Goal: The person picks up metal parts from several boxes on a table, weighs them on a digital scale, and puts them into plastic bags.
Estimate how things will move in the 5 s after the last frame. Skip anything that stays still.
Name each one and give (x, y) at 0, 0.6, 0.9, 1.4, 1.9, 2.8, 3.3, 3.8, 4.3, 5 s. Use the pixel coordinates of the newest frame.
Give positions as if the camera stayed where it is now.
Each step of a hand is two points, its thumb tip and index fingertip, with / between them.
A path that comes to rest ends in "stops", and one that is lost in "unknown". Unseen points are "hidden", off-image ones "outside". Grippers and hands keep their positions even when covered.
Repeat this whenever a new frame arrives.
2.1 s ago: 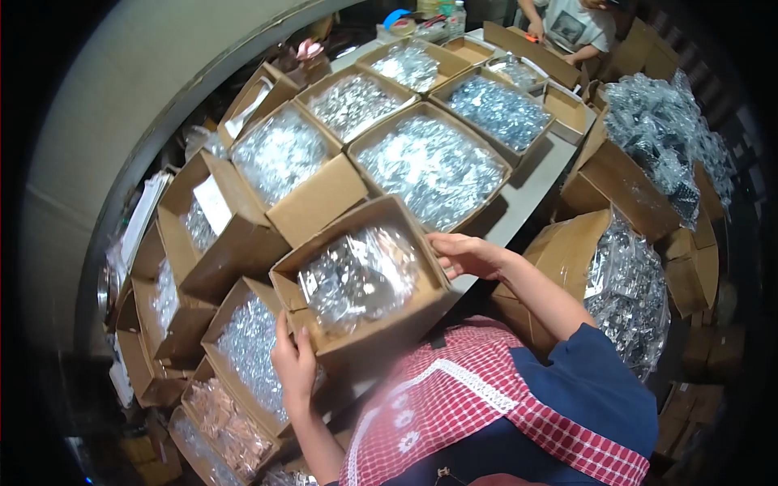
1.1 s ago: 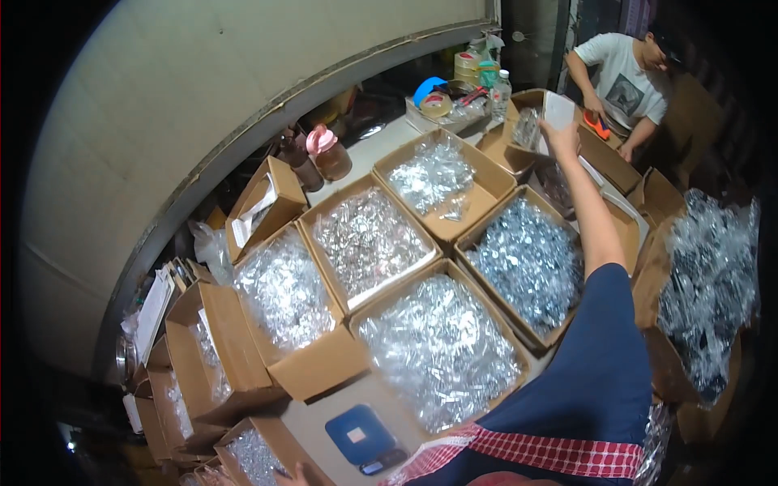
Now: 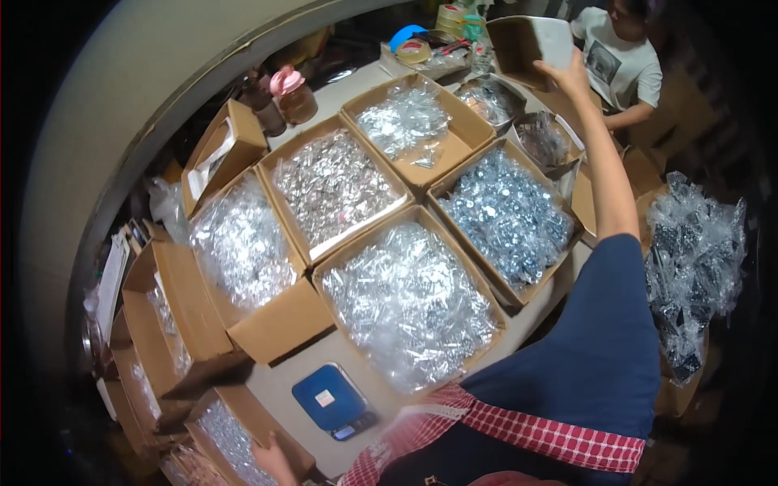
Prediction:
small cardboard tray: (530, 51) (292, 420) (315, 401) (308, 402) stops
bunch of small hardware packets: hidden hidden hidden hidden (128, 377) (103, 375) (109, 386) (148, 343) (112, 345) (133, 343)
left hand: (270, 435)/(258, 432) (260, 437)/(237, 434) (203, 470)/(189, 465) (125, 405)/(114, 400) (124, 374)/(126, 373) (89, 370)/(95, 358) (95, 378)/(100, 372) (155, 349)/(151, 348) (106, 327)/(110, 328) (126, 328)/(129, 332)
right hand: (537, 63)/(566, 43) (356, 345)/(357, 335) (363, 346)/(368, 339) (392, 346)/(386, 329) (445, 327)/(447, 319) (427, 337)/(433, 327) (421, 342)/(426, 331) (422, 341)/(427, 330) (414, 348)/(417, 338) (402, 359)/(402, 352)

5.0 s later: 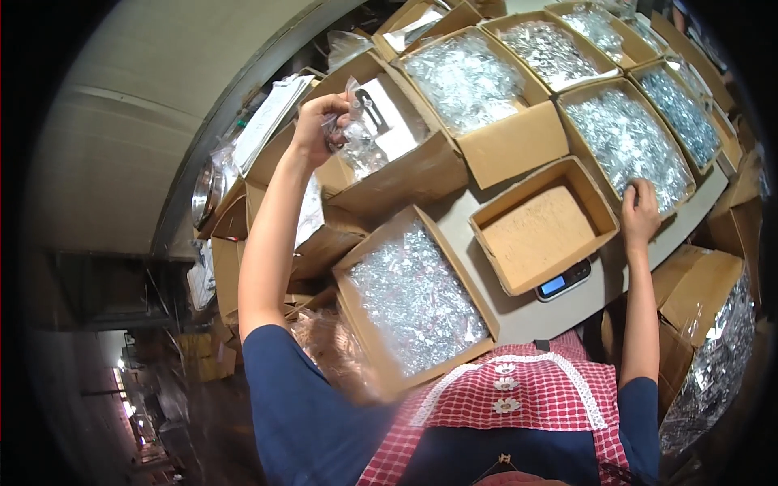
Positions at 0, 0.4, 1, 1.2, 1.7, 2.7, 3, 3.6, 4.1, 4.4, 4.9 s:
bunch of small hardware packets: (353, 118) (492, 153) (563, 231) stops
packet of bluish metal parts: hidden hidden hidden hidden hidden hidden hidden (664, 94) (557, 188) (527, 228) (527, 228)
left hand: (345, 103)/(349, 106) (483, 115)/(486, 141) (447, 102)/(448, 95) (458, 81)/(457, 73) (531, 79)/(520, 74) (576, 212)/(584, 205) (565, 175)/(552, 157) (535, 161)/(527, 162) (545, 158)/(561, 163) (495, 223)/(511, 212) (405, 285)/(401, 272)
right hand: (634, 188)/(634, 182) (627, 191)/(626, 185) (671, 169)/(669, 159) (670, 174)/(670, 164) (666, 182)/(666, 168) (665, 83)/(659, 77) (612, 53)/(616, 49) (669, 87)/(673, 92) (622, 136)/(615, 142) (600, 106)/(591, 89) (626, 109)/(613, 111)

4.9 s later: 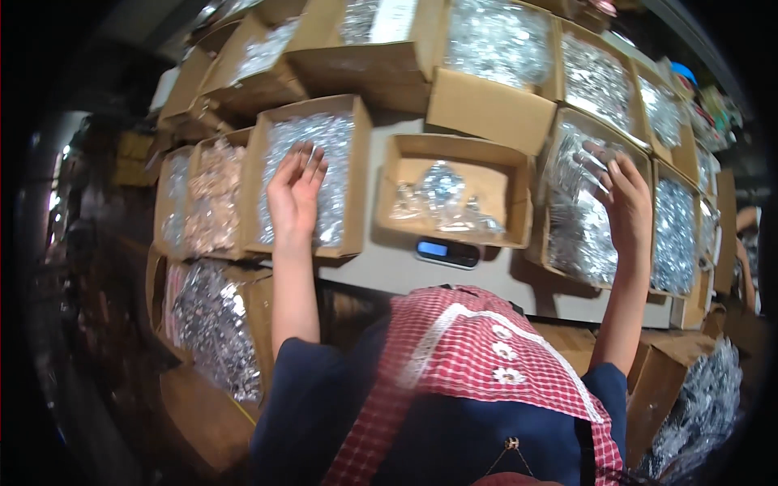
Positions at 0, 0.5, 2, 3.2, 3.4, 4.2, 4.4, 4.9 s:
packet of silver screws: (588, 168) (485, 214) hidden hidden hidden hidden hidden hidden
packet of wooden dowels: hidden hidden (176, 218) (419, 166) (464, 206) stops
left hand: (294, 158)/(301, 146) (321, 130)/(314, 126) (183, 196)/(179, 199) (400, 117)/(419, 122) (346, 155)/(368, 148) (181, 404)/(180, 397) (204, 401)/(204, 399) (245, 387)/(246, 391)
right hand: (614, 161)/(601, 153) (596, 213)/(597, 195) (618, 208)/(620, 195) (592, 186)/(600, 174) (594, 184)/(598, 172) (251, 335)/(240, 332) (241, 343)/(229, 328) (239, 349)/(230, 325)

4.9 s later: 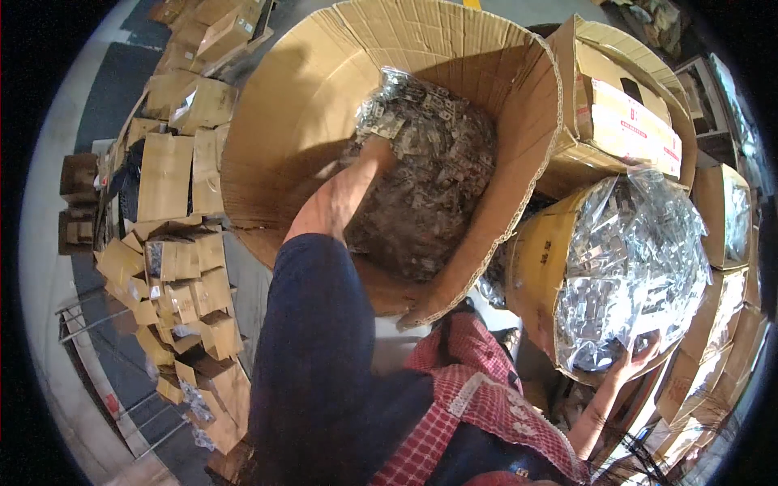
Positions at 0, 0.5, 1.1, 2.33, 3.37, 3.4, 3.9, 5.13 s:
zip bag of metal plates: hidden hidden (375, 127) (657, 379) (660, 418) stops
clear bag of metal brackets: hidden hidden (647, 318) (647, 470) hidden hidden hidden hidden
left hand: (393, 157)/(379, 155) (388, 125)/(383, 135) (379, 104)/(377, 106) (674, 406)/(672, 404) (643, 409)/(641, 403) (644, 408)/(643, 400) (645, 409)/(642, 394) (662, 399)/(657, 381)
right hand: (634, 339)/(658, 330) (630, 338)/(657, 330) (627, 333)/(654, 328) (646, 475)/(649, 466) (610, 453)/(612, 450) (612, 450)/(613, 447) (631, 447)/(624, 440) (636, 449)/(634, 445)

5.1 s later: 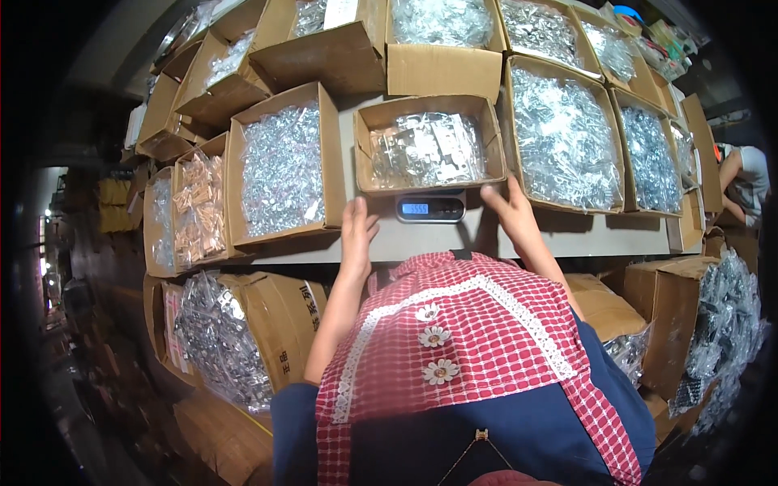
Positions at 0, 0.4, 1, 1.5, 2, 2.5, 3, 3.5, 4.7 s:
zip bag of metal plates: (425, 149) (425, 149) (425, 149) (429, 151) (356, 149) (347, 154) (365, 178) (360, 196) (342, 212)
clear bag of metal brackets: hidden hidden hidden hidden (424, 150) (431, 151) (447, 150) (365, 185) (349, 217)
left hand: (359, 202)/(357, 201) (375, 252)/(380, 245) (387, 252)/(392, 244) (428, 158)/(413, 123) (315, 146)/(324, 123) (321, 174)/(332, 144) (316, 159)/(350, 142) (308, 163)/(367, 152) (303, 212)/(323, 186)
right hand: (493, 189)/(505, 173) (633, 422)/(618, 403) (619, 340)/(601, 350) (516, 243)/(515, 237) (438, 146)/(438, 115) (430, 159)/(427, 121) (437, 143)/(455, 141) (409, 194)/(400, 177) (426, 150)/(433, 133)

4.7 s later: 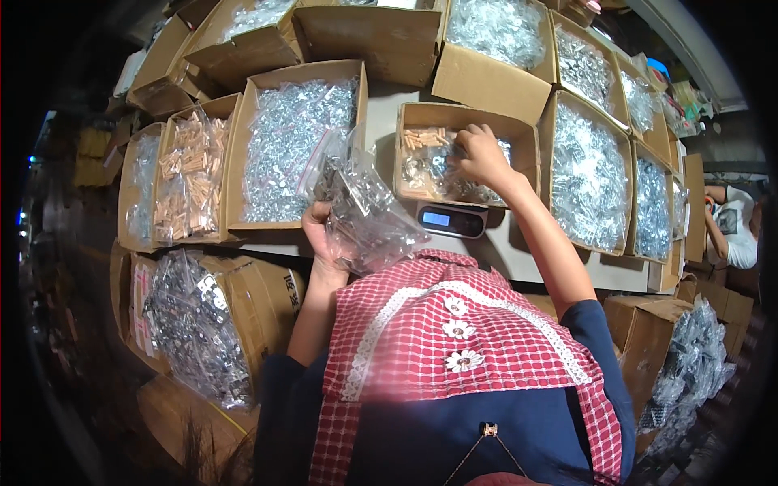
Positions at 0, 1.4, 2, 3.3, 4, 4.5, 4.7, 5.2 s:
zip bag of metal plates: (362, 210) (363, 214) (354, 220) (370, 224) (393, 218) stops
clear bag of metal brackets: (368, 216) (370, 221) (360, 226) (376, 230) (400, 227) stops
packet of bluish metal parts: (452, 164) (333, 239) (325, 247) (334, 245) (382, 258) (376, 252) (382, 254) (381, 261)
packet of wooden dowels: (423, 140) (416, 140) (373, 204) (398, 218) hidden hidden hidden hidden
small packet of dark screws: hidden hidden hidden hidden hidden (459, 146) (425, 184) hidden
left hand: (321, 203)/(349, 178) (306, 208)/(361, 168) (318, 209)/(364, 192) (338, 215)/(364, 196) (382, 204)/(412, 194) (372, 201)/(404, 191) (378, 201)/(410, 184) (370, 203)/(400, 194)
right hand: (454, 158)/(464, 141) (443, 155)/(434, 139) (425, 147)/(428, 134) (450, 147)/(448, 137) (427, 134)/(427, 134) (467, 134)/(464, 133) (437, 152)/(431, 150) (462, 151)/(460, 133)

